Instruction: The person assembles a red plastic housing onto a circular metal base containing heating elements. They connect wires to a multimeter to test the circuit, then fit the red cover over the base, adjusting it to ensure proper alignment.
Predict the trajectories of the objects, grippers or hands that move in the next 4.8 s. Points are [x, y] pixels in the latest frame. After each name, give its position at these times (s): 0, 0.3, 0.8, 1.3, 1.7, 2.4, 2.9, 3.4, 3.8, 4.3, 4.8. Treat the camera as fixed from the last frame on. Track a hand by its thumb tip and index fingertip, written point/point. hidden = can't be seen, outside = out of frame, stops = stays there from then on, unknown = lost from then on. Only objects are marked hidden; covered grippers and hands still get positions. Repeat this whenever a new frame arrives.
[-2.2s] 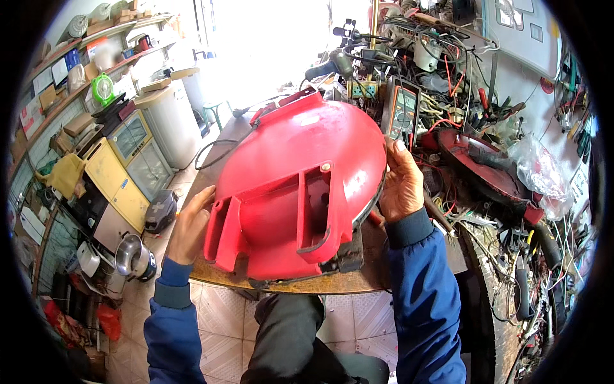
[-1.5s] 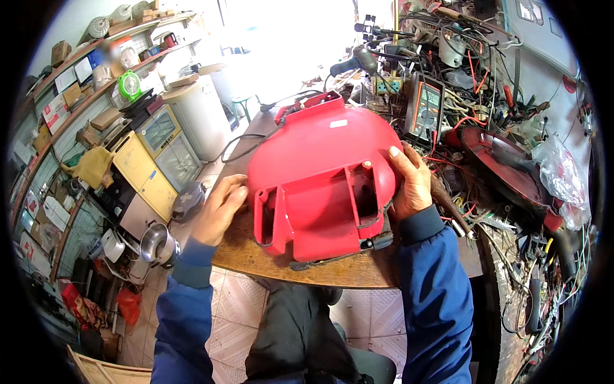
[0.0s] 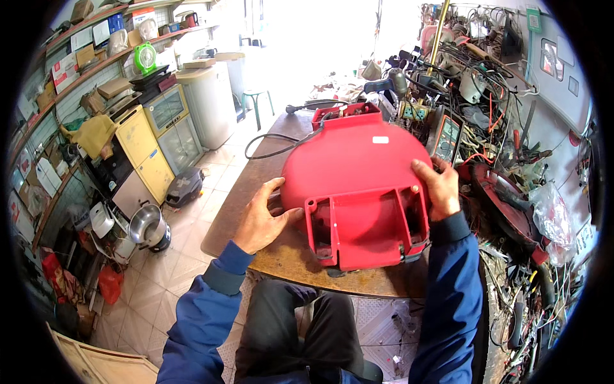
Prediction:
red electric griddle with round metal heating plate: [357, 182] [367, 174] [368, 170] [375, 155] [349, 151] [304, 186] [306, 202] [316, 199] stops
left hand: [301, 210]/[284, 178] [313, 207]/[293, 176] [309, 190]/[295, 175] [321, 196]/[314, 178] [317, 177]/[328, 178] [249, 171]/[265, 170] [221, 169]/[236, 169] [227, 164]/[238, 172] [225, 163]/[235, 179] [223, 167]/[237, 171] [227, 171]/[241, 166]
right hand: [415, 162]/[423, 158] [421, 131]/[433, 126] [417, 119]/[435, 110] [406, 98]/[426, 72] [331, 86]/[334, 53] [228, 211]/[214, 168] [235, 246]/[222, 216] [241, 268]/[234, 237] [429, 166]/[427, 161] [407, 189]/[407, 189] [406, 186]/[399, 199]

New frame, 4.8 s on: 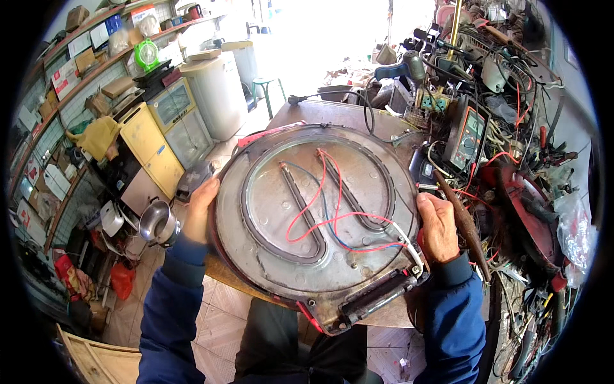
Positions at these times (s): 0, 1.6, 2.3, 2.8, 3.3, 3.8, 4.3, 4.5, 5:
tapered brown wooden-handled tool: [461, 219] [461, 219] [461, 219] [461, 219] [461, 219] [478, 204] [564, 249] [562, 242] [558, 242]
right hand: [420, 196]/[412, 209] [422, 213]/[428, 206] [427, 214]/[432, 206] [504, 185]/[500, 185] [486, 212]/[491, 209] [475, 226]/[490, 227] [566, 266]/[572, 262] [565, 262]/[571, 258] [558, 237]/[562, 234]

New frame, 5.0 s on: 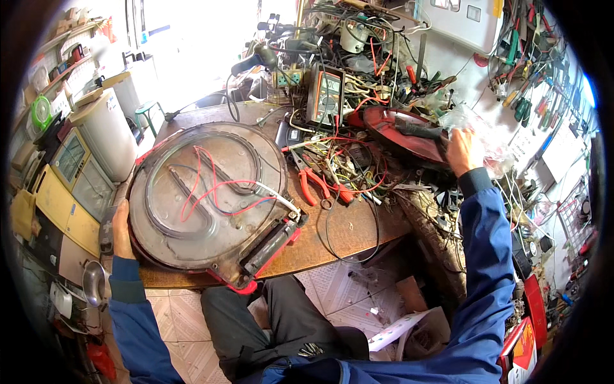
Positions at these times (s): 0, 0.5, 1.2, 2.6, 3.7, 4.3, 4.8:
red electric griddle with round metal heating plate: [208, 197] [208, 199] [211, 197] [191, 221] [207, 197] [206, 202] [201, 188]
red multimeter probe: [297, 145] [297, 145] [301, 129] [294, 342] [335, 205] [326, 250] [324, 240]
black multimeter probe: hidden hidden [301, 124] [298, 343] [342, 230] [328, 264] [326, 252]
left hand: [122, 200]/[137, 196] [119, 204]/[134, 197] [129, 203]/[140, 204] [275, 351]/[272, 342] [145, 216]/[148, 221] [155, 209]/[166, 219] [146, 200]/[147, 194]
right hand: [451, 143]/[454, 140] [331, 180]/[342, 173] [319, 138]/[323, 135] [282, 353]/[271, 325] [341, 196]/[339, 221] [325, 245]/[335, 267] [329, 237]/[337, 252]

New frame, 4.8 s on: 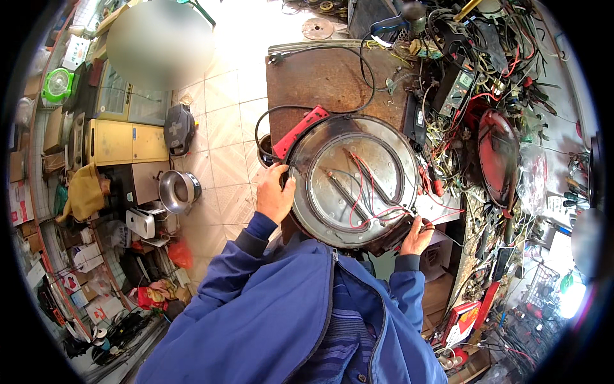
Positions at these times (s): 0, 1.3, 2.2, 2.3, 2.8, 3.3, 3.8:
red multimeter probe: [417, 218] [405, 218] [403, 219] [403, 217] [430, 244] [340, 229] [281, 187]
black multimeter probe: [414, 222] [403, 220] [402, 221] [402, 220] [431, 230] [342, 239] [374, 220]
left hand: [291, 180]/[283, 166] [279, 170]/[276, 167] [277, 169]/[276, 166] [278, 169]/[275, 165] [278, 180]/[276, 180] [334, 239]/[336, 227] [284, 190]/[282, 198]
right hand: [420, 216]/[420, 221] [411, 219]/[407, 224] [411, 219]/[406, 225] [411, 217]/[406, 224] [460, 229]/[443, 226] [361, 210]/[340, 213] [366, 214]/[359, 219]

